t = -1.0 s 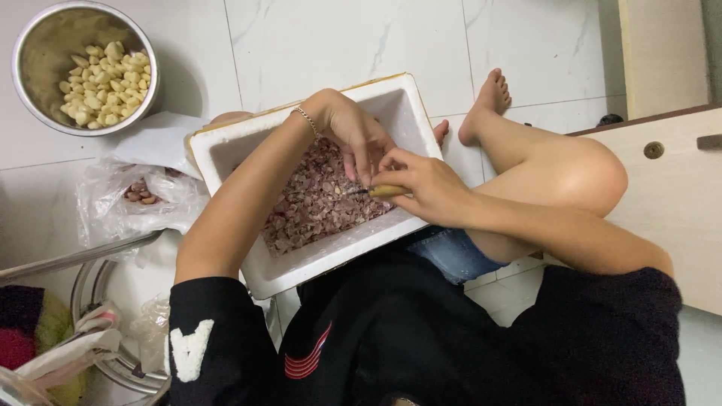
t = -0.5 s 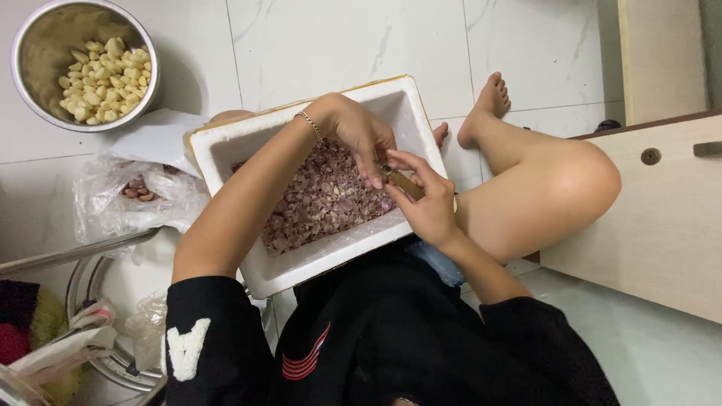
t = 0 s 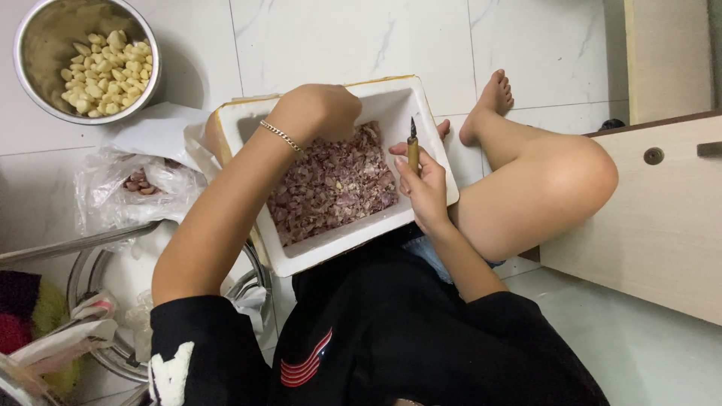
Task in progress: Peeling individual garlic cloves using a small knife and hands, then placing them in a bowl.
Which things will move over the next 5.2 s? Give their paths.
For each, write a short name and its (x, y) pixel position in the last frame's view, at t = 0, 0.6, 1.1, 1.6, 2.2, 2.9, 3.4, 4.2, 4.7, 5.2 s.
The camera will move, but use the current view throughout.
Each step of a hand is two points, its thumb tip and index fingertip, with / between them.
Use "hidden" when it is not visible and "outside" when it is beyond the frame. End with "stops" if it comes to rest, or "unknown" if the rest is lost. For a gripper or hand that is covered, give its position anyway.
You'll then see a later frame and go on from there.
small wooden-handled knife: (413, 149) (405, 148) (387, 152) (406, 150) (409, 153) (413, 144) stops
garlic clove: hidden hidden (354, 127) (381, 115) (398, 120) (402, 119) (403, 119) (406, 119) (406, 120) (399, 121)
left hand: (345, 133)/(337, 133) (358, 142)/(363, 134) (349, 139)/(357, 129) (380, 125)/(386, 114) (398, 128)/(398, 116) (402, 122)/(407, 115) (402, 123)/(406, 118) (407, 123)/(410, 119) (408, 123)/(410, 121) (401, 124)/(401, 121)
right hand: (396, 158)/(392, 149) (391, 154)/(386, 139) (384, 157)/(381, 152) (405, 148)/(403, 144) (414, 144)/(402, 138) (419, 146)/(418, 121) (417, 147)/(413, 119) (418, 144)/(416, 117) (417, 143)/(414, 120) (414, 145)/(407, 121)

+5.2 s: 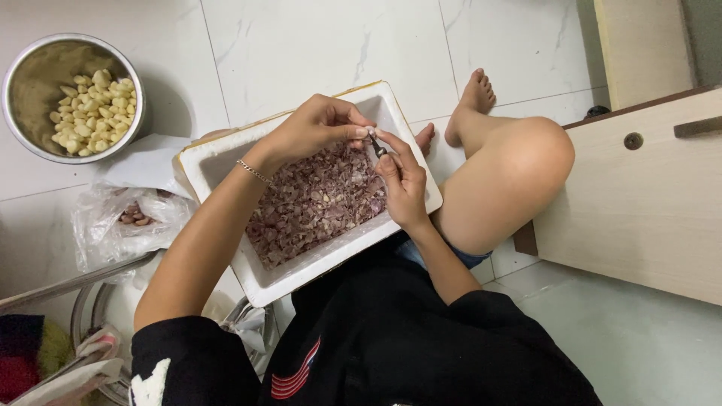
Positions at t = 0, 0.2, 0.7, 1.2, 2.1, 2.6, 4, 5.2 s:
small wooden-handled knife: (381, 153) (381, 154) (379, 155) (384, 152) (384, 155) (382, 158) (383, 155) (382, 176)
garlic clove: (369, 132) (368, 132) (363, 135) (369, 135) (373, 134) (370, 139) (371, 131) (359, 99)
left hand: (371, 135)/(372, 132) (369, 135)/(372, 133) (366, 135)/(371, 138) (371, 139)/(374, 137) (372, 138)/(376, 134) (368, 144)/(375, 138) (375, 143)/(384, 124) (362, 107)/(372, 85)
right hand: (387, 154)/(378, 131) (385, 154)/(378, 131) (385, 155)/(375, 132) (386, 148)/(377, 128) (393, 148)/(381, 139) (391, 152)/(382, 144) (387, 151)/(395, 178) (370, 182)/(366, 163)

